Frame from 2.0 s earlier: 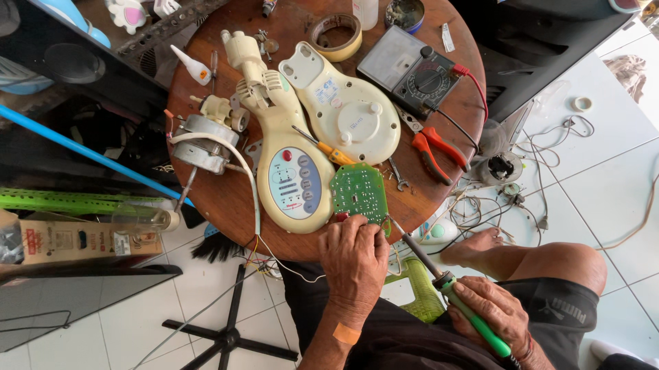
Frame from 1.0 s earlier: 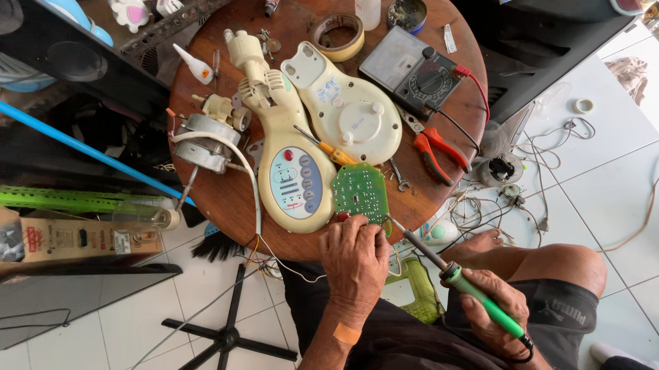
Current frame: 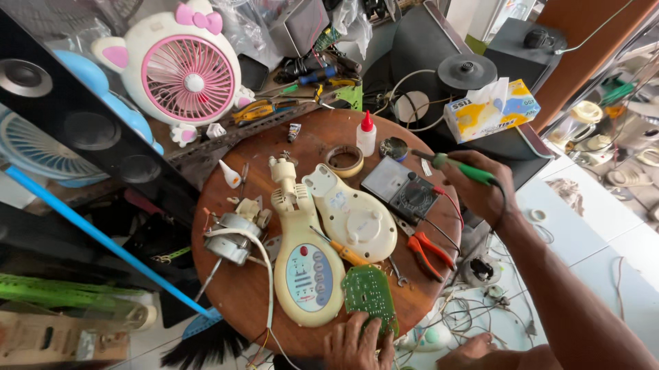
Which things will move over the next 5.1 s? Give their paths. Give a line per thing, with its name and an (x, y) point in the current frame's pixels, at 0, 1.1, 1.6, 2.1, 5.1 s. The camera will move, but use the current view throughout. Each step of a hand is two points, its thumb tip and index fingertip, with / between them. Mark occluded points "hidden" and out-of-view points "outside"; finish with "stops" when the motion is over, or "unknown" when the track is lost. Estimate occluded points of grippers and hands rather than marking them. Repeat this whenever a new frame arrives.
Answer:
green-handled soldering iron: (441, 161) (495, 213) hidden hidden hidden
left hand: (390, 329)/(379, 318) (385, 330)/(378, 321) (396, 340)/(388, 338) (390, 339)/(382, 337) unknown
right hand: (440, 162)/(443, 159) (523, 216)/(509, 217) unknown

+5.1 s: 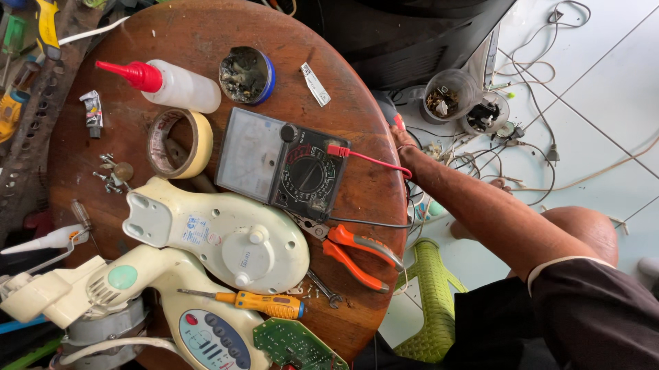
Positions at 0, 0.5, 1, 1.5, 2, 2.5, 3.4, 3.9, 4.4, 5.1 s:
dark power plug: hidden hidden (477, 195) (449, 279) hidden hidden hidden hidden hidden hidden
right hand: (386, 159)/(382, 149) (385, 155)/(380, 147) (472, 211)/(479, 194) (443, 296)/(451, 268) (459, 255)/(454, 232) outside outside outside outside outside

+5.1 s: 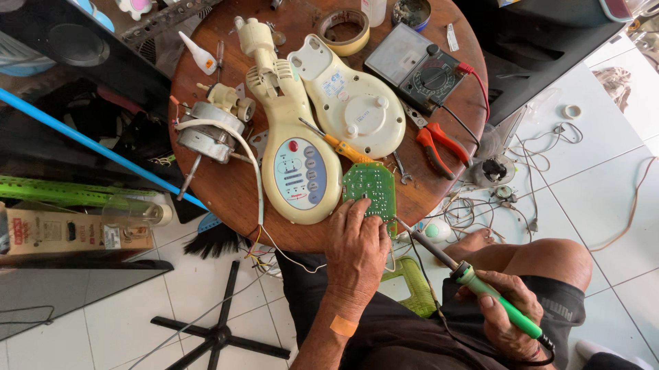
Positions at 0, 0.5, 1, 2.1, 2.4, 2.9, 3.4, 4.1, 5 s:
green-handled soldering iron: (462, 273) (458, 275) (454, 275) (450, 279) (450, 279) (449, 278) (472, 279) (457, 282) (444, 281)
right hand: (485, 296)/(480, 275) (477, 298)/(474, 281) (470, 304)/(469, 281) (463, 308)/(464, 284) (464, 309)/(465, 284) (463, 306)/(464, 282) (495, 312)/(496, 285) (473, 311)/(471, 285) (453, 309)/(457, 287)

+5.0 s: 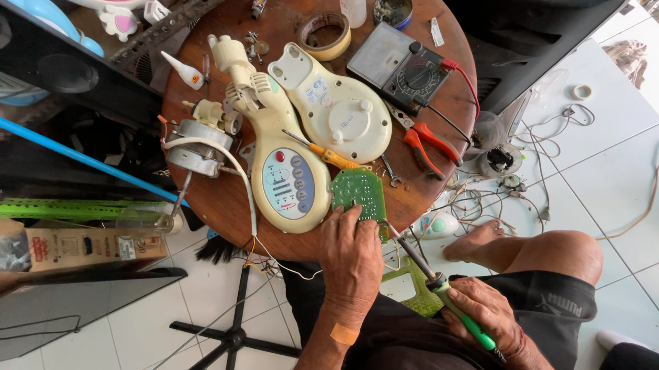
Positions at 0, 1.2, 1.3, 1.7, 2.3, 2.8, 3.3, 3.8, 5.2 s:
green-handled soldering iron: (438, 284) (436, 283) (435, 281) (434, 282) (436, 284) (436, 284) (436, 283) (477, 272) (442, 289)
right hand: (447, 312)/(450, 290) (444, 311)/(447, 291) (444, 309)/(446, 288) (443, 311)/(446, 289) (445, 310)/(447, 290) (445, 314)/(447, 290) (444, 311)/(447, 288) (508, 304)/(497, 279) (450, 318)/(452, 296)

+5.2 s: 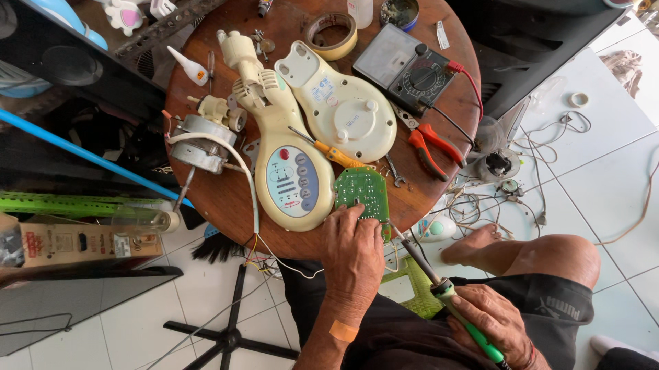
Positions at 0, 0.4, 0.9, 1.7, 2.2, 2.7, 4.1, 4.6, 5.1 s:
green-handled soldering iron: (443, 290) (442, 289) (438, 288) (438, 289) (447, 290) (469, 289) (489, 284) (483, 286) (480, 297)
left hand: (378, 223)/(376, 225) (377, 223)/(375, 226) (377, 222)/(375, 225) (377, 222)/(375, 224) (373, 227)/(371, 226) (351, 247)/(352, 246) unknown
right hand: (450, 319)/(453, 296) (448, 318)/(451, 297) (442, 317)/(445, 296) (441, 318)/(445, 295) (453, 322)/(459, 300) (470, 323)/(481, 301) (490, 321)/(508, 297) (489, 318)/(503, 297) (482, 331)/(496, 308)

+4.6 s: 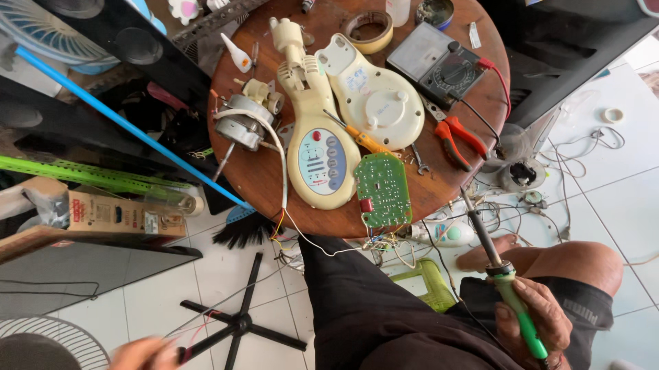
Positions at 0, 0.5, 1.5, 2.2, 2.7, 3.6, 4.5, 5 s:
green-handled soldering iron: (500, 272) (496, 284) (468, 288) (457, 290) (454, 289) stops
right hand: (504, 304)/(520, 283) (496, 317)/(512, 295) (473, 321)/(484, 300) (459, 325)/(468, 300) (457, 321)/(461, 296) stops

